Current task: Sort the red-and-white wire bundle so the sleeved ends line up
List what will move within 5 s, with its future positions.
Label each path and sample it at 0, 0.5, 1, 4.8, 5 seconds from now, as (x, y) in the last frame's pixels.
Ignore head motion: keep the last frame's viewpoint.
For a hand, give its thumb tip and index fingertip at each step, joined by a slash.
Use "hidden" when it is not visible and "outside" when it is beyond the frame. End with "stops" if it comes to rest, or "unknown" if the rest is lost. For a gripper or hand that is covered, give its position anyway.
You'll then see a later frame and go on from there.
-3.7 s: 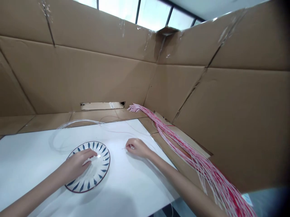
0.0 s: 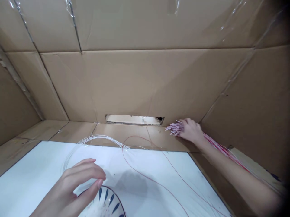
red-and-white wire bundle: (215, 145) (217, 154) (217, 154) hidden hidden
right hand: (182, 131)/(180, 122) (128, 132)/(127, 126) (123, 132)/(125, 127) unknown

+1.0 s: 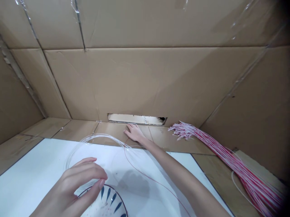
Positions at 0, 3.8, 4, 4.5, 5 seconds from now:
red-and-white wire bundle: (227, 157) hidden hidden hidden outside

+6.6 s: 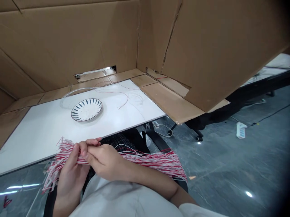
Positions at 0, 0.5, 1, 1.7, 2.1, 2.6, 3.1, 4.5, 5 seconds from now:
red-and-white wire bundle: (131, 159) (124, 160) (86, 163) (99, 165) (100, 164) (98, 161) (97, 167) (95, 165) (97, 163)
left hand: (77, 143)/(84, 155) (87, 145)/(97, 141) (81, 151)/(84, 159) (87, 148)/(89, 161) (84, 146)/(94, 137) (86, 150)/(92, 136) (89, 154)/(94, 140) (86, 151)/(97, 141) (88, 151)/(96, 140)
right hand: (82, 155)/(81, 158) (88, 153)/(91, 161) (87, 161)/(97, 170) (93, 147)/(91, 146) (89, 154)/(95, 157) (89, 148)/(93, 153) (79, 157)/(80, 161) (86, 152)/(88, 156) (89, 145)/(91, 151)

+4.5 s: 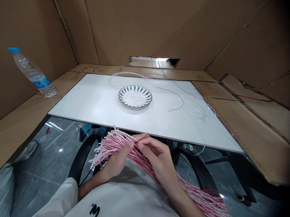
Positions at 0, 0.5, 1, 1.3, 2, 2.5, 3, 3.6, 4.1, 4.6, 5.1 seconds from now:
red-and-white wire bundle: (143, 164) (144, 162) (145, 164) (144, 166) (147, 170) (148, 170) (149, 171) (154, 169) (155, 170) (155, 170) (152, 171)
left hand: (134, 141)/(146, 137) (134, 141)/(144, 134) (136, 142)/(148, 153) (138, 146)/(146, 162) (137, 150)/(146, 150) (139, 149)/(150, 155) (141, 145)/(149, 157) (132, 134)/(142, 139) (133, 135)/(138, 136) (134, 134)/(140, 134) (137, 139)/(142, 137)
right hand: (138, 144)/(137, 149) (143, 138)/(141, 145) (161, 135)/(157, 141) (152, 135)/(150, 142) (138, 149)/(137, 151) (139, 143)/(139, 150) (154, 133)/(153, 139) (165, 149)/(164, 156) (158, 151)/(160, 163) (184, 138)/(179, 144) (141, 143)/(140, 156)

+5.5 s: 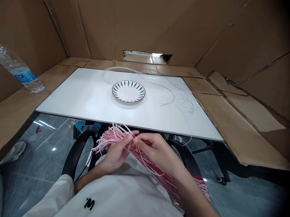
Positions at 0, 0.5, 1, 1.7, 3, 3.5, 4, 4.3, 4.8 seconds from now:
red-and-white wire bundle: (145, 162) (148, 164) (154, 165) (155, 169) (159, 159) (154, 160) (166, 162) (149, 170) (136, 164)
left hand: (132, 135)/(136, 132) (132, 135)/(135, 138) (130, 131)/(131, 136) (123, 128)/(121, 133) (124, 125)/(124, 125) (130, 128)/(130, 129) (131, 133)/(130, 128) (137, 140)/(138, 139) (119, 133)/(133, 129)
right hand: (134, 139)/(134, 150) (131, 141)/(135, 152) (157, 152)/(158, 154) (248, 190)/(268, 198) unknown

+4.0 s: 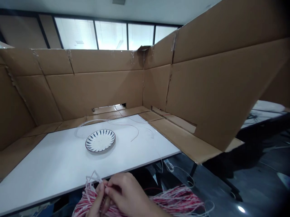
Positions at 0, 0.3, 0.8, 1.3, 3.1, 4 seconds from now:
red-and-white wire bundle: (147, 202) outside outside outside outside outside
left hand: (109, 186)/(108, 180) (111, 190)/(113, 188) (91, 191)/(107, 179) (100, 189)/(111, 177) unknown
right hand: (108, 190)/(107, 198) (111, 170)/(113, 179) (104, 199)/(104, 203) (102, 192)/(103, 203) (103, 189)/(103, 198) (107, 187)/(107, 197)

